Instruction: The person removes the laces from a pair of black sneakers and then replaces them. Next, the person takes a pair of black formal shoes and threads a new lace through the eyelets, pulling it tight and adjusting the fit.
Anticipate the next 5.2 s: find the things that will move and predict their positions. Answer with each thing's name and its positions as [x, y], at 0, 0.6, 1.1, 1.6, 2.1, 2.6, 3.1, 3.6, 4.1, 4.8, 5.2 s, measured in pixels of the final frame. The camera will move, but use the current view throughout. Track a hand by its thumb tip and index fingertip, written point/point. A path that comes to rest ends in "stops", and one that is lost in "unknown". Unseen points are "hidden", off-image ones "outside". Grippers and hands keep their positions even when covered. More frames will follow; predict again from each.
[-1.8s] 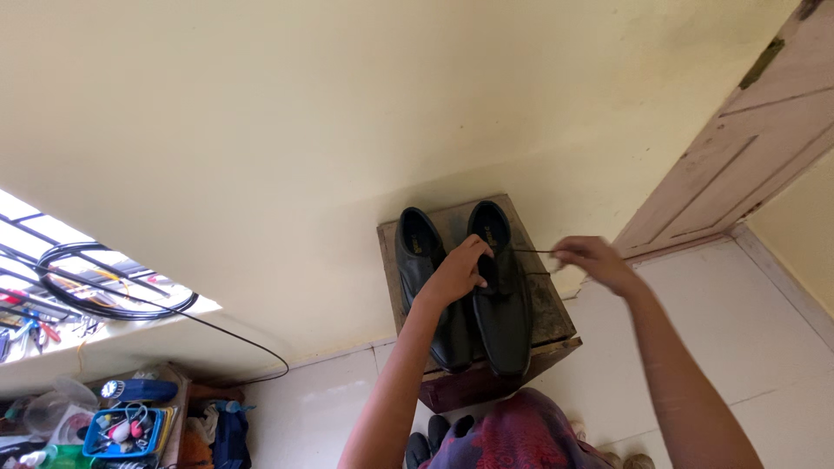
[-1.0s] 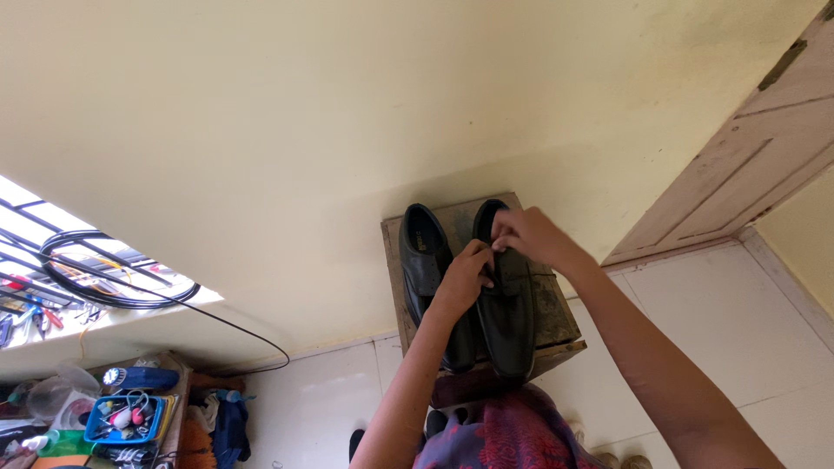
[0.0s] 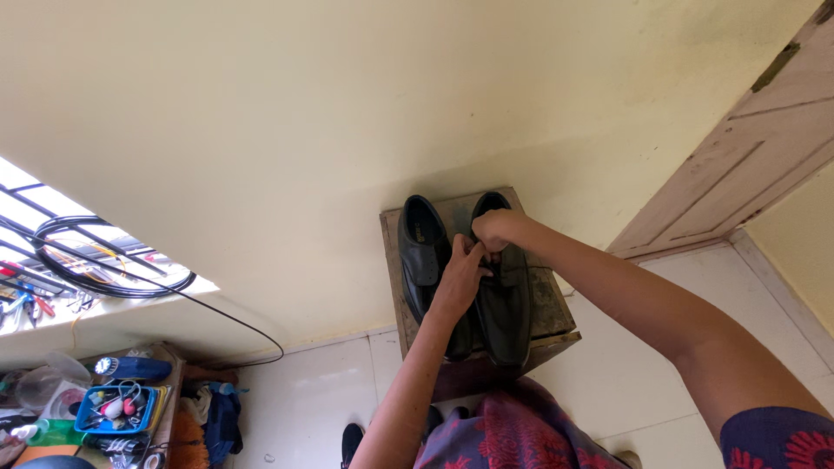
left hand: [477, 266]/[486, 252] [485, 267]/[485, 247] [485, 270]/[477, 257] [462, 261]/[464, 265] [423, 248]/[429, 253] [486, 261]/[485, 271] [497, 261]/[489, 268] [499, 259]/[488, 256] [501, 258]/[490, 247] stops
right hand: [493, 256]/[502, 249] [500, 260]/[502, 256] [493, 260]/[505, 253] [499, 264]/[525, 259] [503, 288]/[520, 281] [518, 263]/[511, 267] [517, 245]/[515, 261] [504, 252]/[519, 249] [500, 255]/[514, 244] [528, 222]/[536, 246] [535, 223]/[539, 246]

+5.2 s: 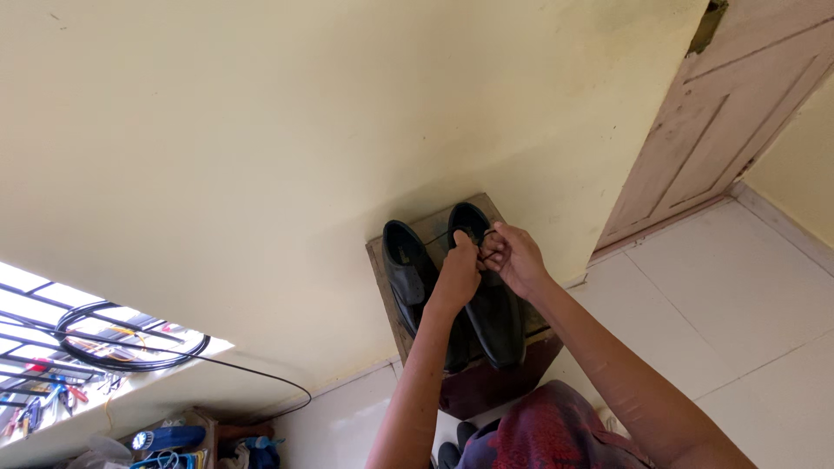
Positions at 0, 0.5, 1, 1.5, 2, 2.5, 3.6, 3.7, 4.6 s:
black shoelace: [482, 251] [467, 256] [493, 265] [500, 265] [503, 261] [503, 266] [485, 273] [486, 275] [478, 274]
left hand: [474, 263]/[468, 247] [487, 253]/[486, 251] [450, 253]/[447, 265] [388, 245]/[403, 255] [483, 272]/[477, 270] [470, 273]/[468, 271] [482, 253]/[476, 261] [482, 254]/[477, 262] [474, 259]/[467, 260]
right hand: [499, 221]/[508, 241] [443, 232]/[435, 228] [551, 242]/[562, 259] [639, 234]/[632, 247] [620, 213]/[613, 225] [608, 231]/[607, 228] [495, 271]/[493, 268] [493, 273]/[493, 269] [488, 273]/[489, 271]

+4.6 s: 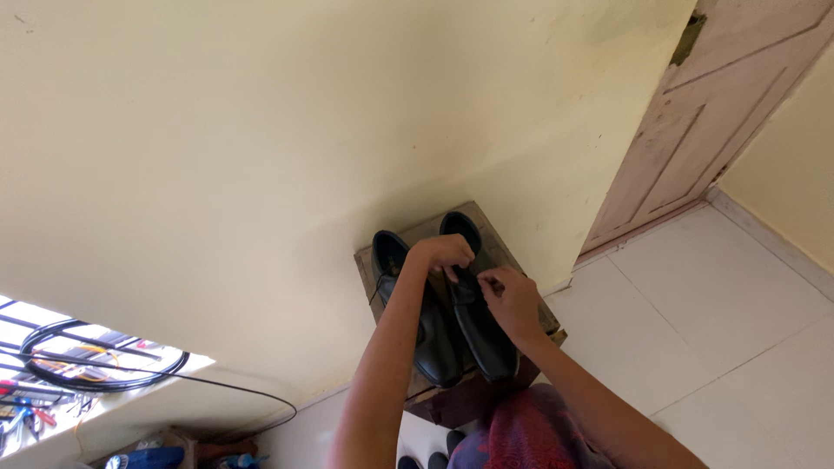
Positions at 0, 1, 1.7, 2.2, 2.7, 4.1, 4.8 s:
black shoelace: [470, 280] [448, 234] [435, 242] [443, 249] [454, 274] stops
left hand: [465, 265]/[458, 267] [402, 171]/[407, 169] [389, 146]/[399, 158] [413, 214]/[408, 213] [467, 282]/[456, 290] [449, 278]/[454, 275] [458, 279]/[458, 283]
right hand: [481, 279]/[482, 277] [478, 298]/[494, 277] [477, 301]/[483, 267] [480, 303]/[484, 270] [484, 302]/[486, 268] [474, 266]/[471, 257] [461, 258]/[463, 257]

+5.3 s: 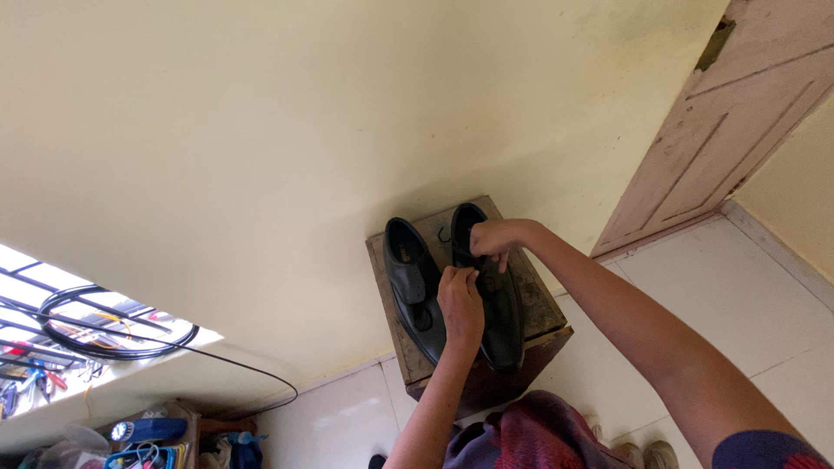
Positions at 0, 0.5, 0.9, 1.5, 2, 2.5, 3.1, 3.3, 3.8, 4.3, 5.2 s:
black shoelace: [476, 267] [468, 263] [468, 242] [489, 240] [472, 257] [473, 253] [475, 246] [473, 248] [488, 251] [486, 257] [482, 259]
left hand: [472, 272]/[471, 270] [474, 274]/[467, 271] [457, 255]/[463, 252] [460, 248]/[465, 257] [462, 256]/[465, 258] [463, 256]/[463, 258] [459, 253]/[458, 254] [459, 258]/[463, 257] [464, 237]/[468, 239] [476, 260]/[480, 244] [481, 254]/[478, 250]
right hand: [477, 252]/[494, 251] [485, 252]/[478, 242] [471, 225]/[483, 224] [528, 171]/[525, 163] [475, 261]/[480, 262] [487, 253]/[486, 248] [500, 258]/[482, 247] [502, 261]/[478, 250] [498, 230]/[498, 231] [493, 259]/[494, 252] [488, 257]/[491, 249]

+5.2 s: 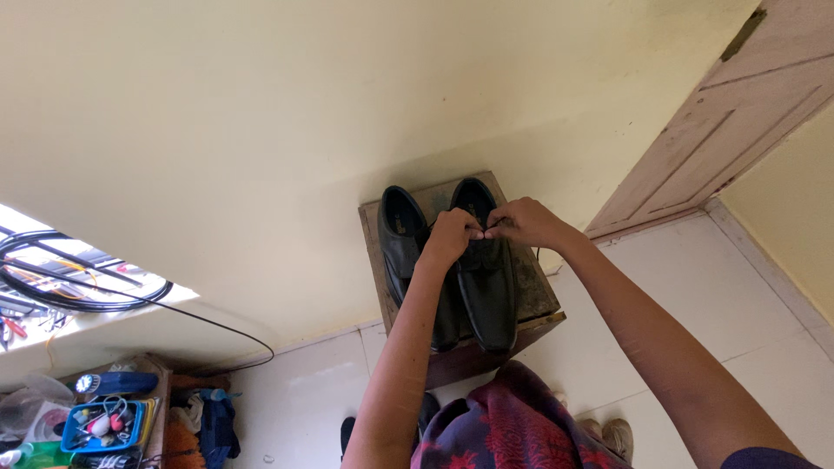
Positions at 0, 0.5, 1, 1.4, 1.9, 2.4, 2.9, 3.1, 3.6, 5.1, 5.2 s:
black shoelace: [483, 238] [491, 234] [487, 243] [486, 238] [489, 245] [489, 242] [489, 228] [493, 226] [497, 211] [480, 226] [482, 214]
left hand: [483, 233]/[480, 229] [484, 239]/[481, 233] [484, 239]/[481, 239] [485, 236]/[480, 241] [484, 238]/[481, 236] [482, 236]/[480, 231] [483, 241]/[480, 232] [483, 242]/[479, 232] [481, 239]/[477, 233] [480, 175]/[479, 179] [493, 144]/[492, 148]
right hand: [490, 236]/[493, 229] [501, 219]/[500, 218] [485, 258]/[491, 231] [487, 254]/[488, 228] [484, 253]/[501, 247] [487, 243]/[500, 236] [493, 187]/[489, 192] [505, 185]/[503, 193] [538, 151]/[533, 153] [497, 246]/[504, 233] [489, 233]/[501, 213]

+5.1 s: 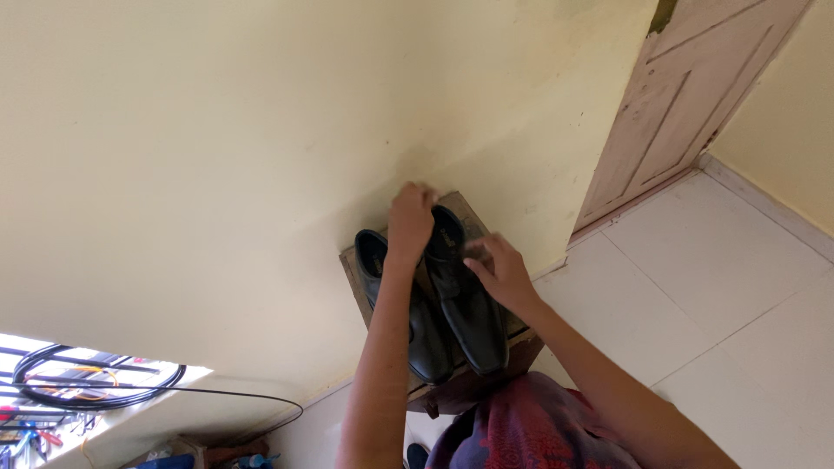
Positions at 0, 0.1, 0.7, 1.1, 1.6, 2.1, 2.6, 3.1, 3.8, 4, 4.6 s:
black shoelace: [446, 244] [442, 233] [458, 233] [457, 239] [464, 195] [454, 217] [460, 256] stops
left hand: [434, 195]/[435, 199] [436, 166]/[437, 169] [454, 280]/[449, 259] [450, 275]/[445, 257] [457, 201]/[466, 193] [447, 192]/[459, 190] [449, 242]/[452, 242] [450, 250]/[451, 247] [455, 253]/[445, 250] stops
right hand: [465, 259]/[469, 245] [455, 248]/[462, 226] [479, 221]/[489, 225] [477, 227]/[490, 228] [493, 121]/[483, 137] [463, 202]/[460, 198] [472, 266]/[471, 257] [466, 261]/[458, 246] stops

